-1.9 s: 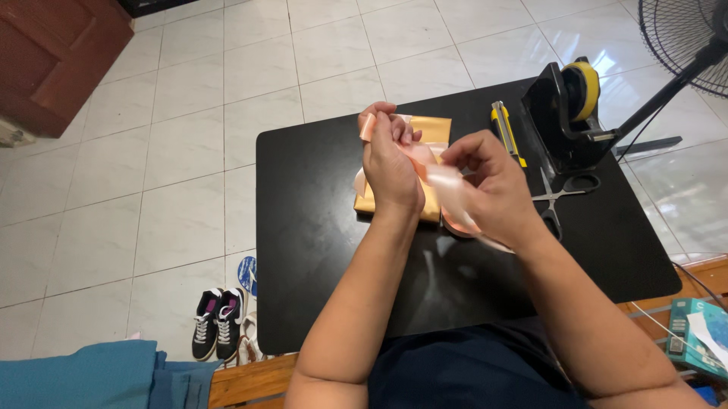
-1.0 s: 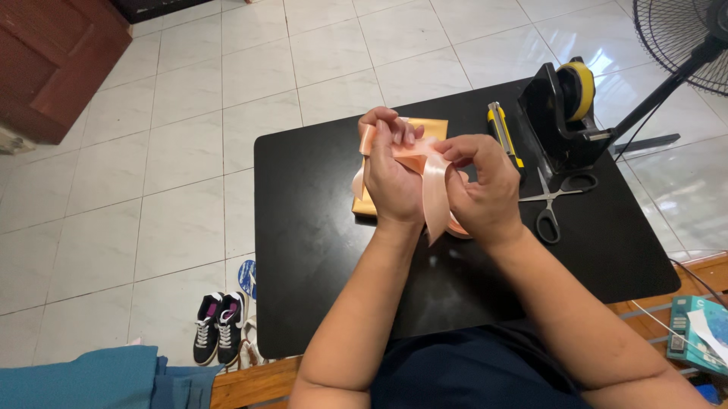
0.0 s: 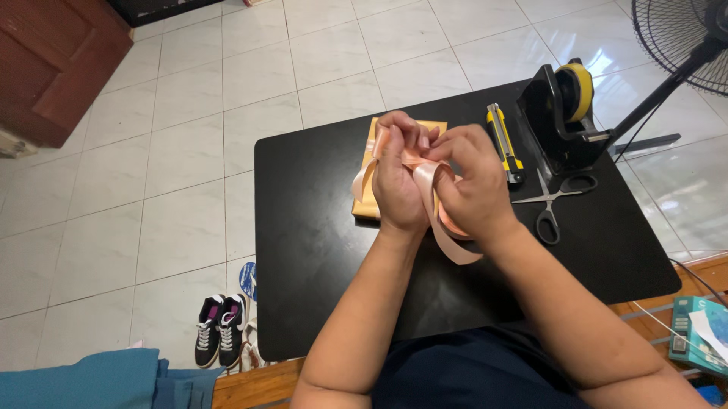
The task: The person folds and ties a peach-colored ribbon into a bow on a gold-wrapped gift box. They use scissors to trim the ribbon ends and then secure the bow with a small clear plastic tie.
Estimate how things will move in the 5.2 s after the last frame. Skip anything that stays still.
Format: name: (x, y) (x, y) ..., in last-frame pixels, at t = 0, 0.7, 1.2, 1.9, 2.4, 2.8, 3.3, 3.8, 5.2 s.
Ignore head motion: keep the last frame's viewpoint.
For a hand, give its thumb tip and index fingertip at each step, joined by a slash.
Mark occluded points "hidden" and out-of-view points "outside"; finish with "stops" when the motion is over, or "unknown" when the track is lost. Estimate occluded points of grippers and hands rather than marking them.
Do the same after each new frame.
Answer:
peach satin ribbon: (421, 168) (420, 172) (423, 168) (408, 165) (437, 160) (433, 180) (430, 198) (439, 193) (454, 207)
left hand: (394, 128)/(408, 127) (381, 129)/(398, 134) (393, 130)/(409, 131) (379, 130)/(390, 131) (376, 143)/(400, 120) (430, 182)/(411, 178) (422, 191)/(420, 191) (432, 196)/(420, 201) (445, 206)/(438, 205)
right hand: (438, 166)/(438, 155) (430, 170)/(433, 156) (443, 173)/(450, 161) (442, 183)/(423, 165) (463, 162)/(458, 141) (453, 183)/(447, 166) (451, 189)/(448, 179) (452, 187)/(452, 181) (467, 198)/(458, 198)

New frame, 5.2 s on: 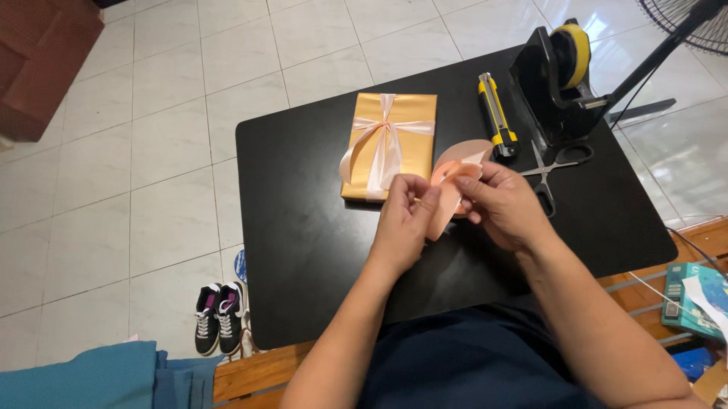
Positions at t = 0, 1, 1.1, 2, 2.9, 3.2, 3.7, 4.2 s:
peach satin ribbon: (448, 187) (442, 187) (442, 187) (451, 197) (468, 214) (450, 163) (467, 180) (452, 173)
left hand: (438, 187)/(432, 186) (436, 193)/(433, 154) (435, 192)/(431, 154) (444, 193)/(440, 166) (456, 199)/(461, 193) (449, 195)/(447, 201) (460, 210)/(455, 213) (442, 186)/(445, 174)
right hand: (462, 177)/(452, 178) (458, 172)/(450, 169) (460, 171)/(451, 169) (458, 181)/(462, 182) (488, 189)/(459, 177) (464, 195)/(457, 199) (464, 189)/(463, 194) (482, 174)/(467, 179)

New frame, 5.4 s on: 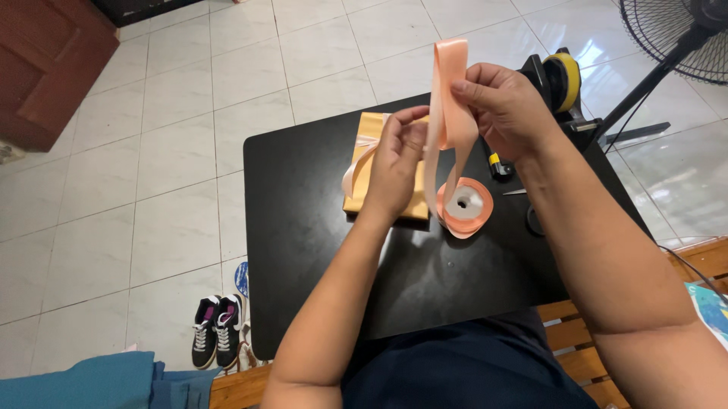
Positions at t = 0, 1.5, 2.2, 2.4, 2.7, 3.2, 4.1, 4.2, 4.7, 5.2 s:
peach satin ribbon: (453, 108) (473, 171) (458, 174) (462, 161) (459, 159) (443, 156) (379, 179) (381, 179) (398, 160) (403, 159)
left hand: (419, 126)/(426, 113) (456, 176)/(465, 179) (456, 177)/(450, 148) (448, 173)/(440, 147) (451, 173)/(443, 151) (461, 173)/(468, 146) (359, 149)/(384, 132) (362, 149)/(387, 133) (383, 166)/(393, 126) (399, 163)/(397, 127)
right hand: (461, 81)/(459, 87) (475, 167)/(473, 168) (466, 162)/(464, 138) (484, 140)/(469, 123) (477, 150)/(469, 130) (456, 158)/(426, 121) (414, 176)/(406, 187) (420, 170)/(406, 180) (423, 170)/(419, 177) (432, 167)/(422, 175)

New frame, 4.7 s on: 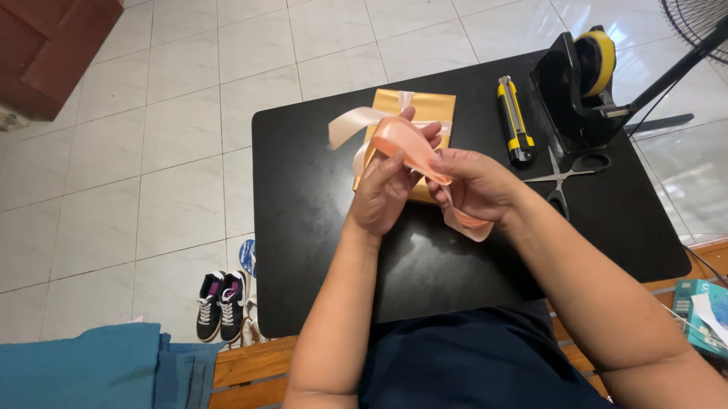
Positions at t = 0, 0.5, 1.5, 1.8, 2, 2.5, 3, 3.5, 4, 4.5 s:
peach satin ribbon: (412, 148) (417, 146) (403, 160) (404, 163) (404, 165) (400, 156) (380, 140) (316, 163) (402, 213) (410, 231)
left hand: (396, 154)/(408, 112) (413, 151)/(412, 113) (394, 137)/(406, 120) (372, 135)/(394, 137) (363, 130)/(387, 139) (371, 126)/(392, 130) (396, 135)/(430, 132) (316, 149)/(341, 164) (418, 224)/(410, 214) (423, 244)/(422, 234)
right hand: (437, 159)/(431, 166) (446, 156)/(435, 165) (424, 164)/(424, 174) (429, 158)/(421, 166) (424, 159)/(415, 165) (415, 169)/(415, 166) (413, 160)/(413, 170) (419, 215)/(418, 206) (437, 223)/(452, 235) (516, 199)/(512, 189)

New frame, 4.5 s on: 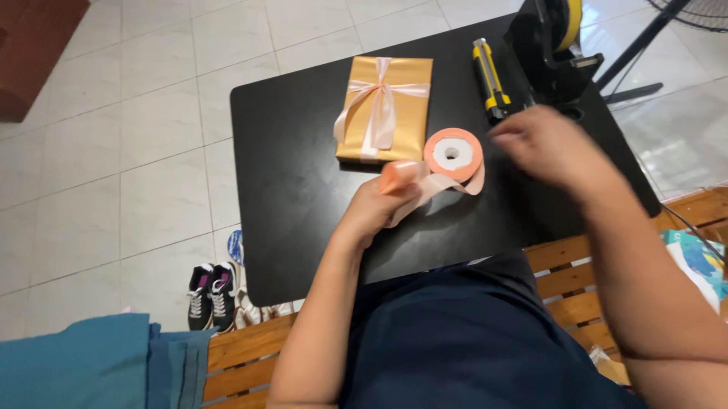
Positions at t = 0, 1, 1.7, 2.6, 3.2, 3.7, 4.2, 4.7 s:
peach satin ribbon: (404, 180) (378, 168) (386, 161) (393, 168) (398, 171) (400, 172) stops
black-handled scissors: (566, 115) (551, 160) (458, 192) (458, 190) (457, 183) (455, 186) stops
left hand: (417, 190)/(416, 183) (394, 174)/(397, 173) (405, 166)/(417, 167) (414, 171)/(416, 169) (422, 175)/(423, 172) (425, 177)/(426, 176) (432, 184)/(436, 183) (432, 186)/(433, 186)
right hand: (506, 142)/(503, 135) (564, 184)/(552, 151) (476, 214)/(447, 201) (477, 213)/(453, 203) (484, 204)/(449, 204) (474, 214)/(447, 205) (468, 222)/(449, 206) (457, 222)/(444, 206)

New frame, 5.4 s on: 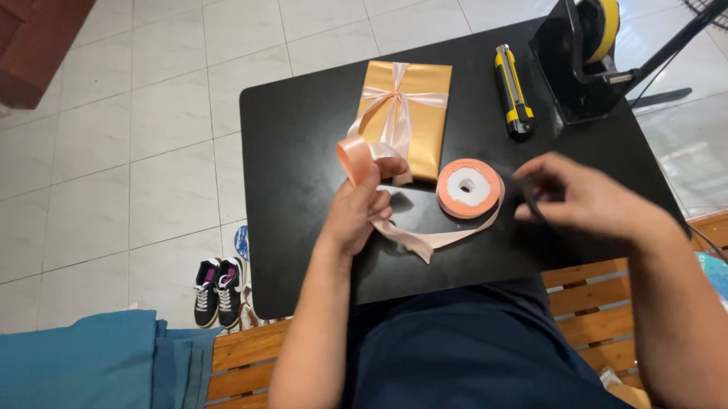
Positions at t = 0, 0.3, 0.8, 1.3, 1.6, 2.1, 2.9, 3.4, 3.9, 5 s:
peach satin ribbon: (362, 165) (367, 149) (430, 152) (432, 146) (425, 140) (437, 144) (449, 152) (445, 144) (445, 145) (438, 138)
black-handled scissors: (530, 200) (537, 155) (579, 158) stops
left hand: (372, 172)/(392, 170) (375, 148)/(387, 169) (441, 161)/(438, 193) (446, 152)/(447, 181) (437, 140)/(444, 165) (450, 153)/(452, 175) (465, 167)/(465, 187) (464, 161)/(476, 172) (430, 148)/(431, 137) (432, 142)/(426, 136)
right hand: (526, 214)/(518, 181) (551, 170)/(547, 144) (466, 145)/(443, 107) (458, 105)/(465, 68) (457, 123)/(442, 135) (451, 123)/(440, 126) (445, 130)/(439, 128) (454, 143)/(455, 149) (457, 132)/(457, 138) (443, 125)/(446, 129)

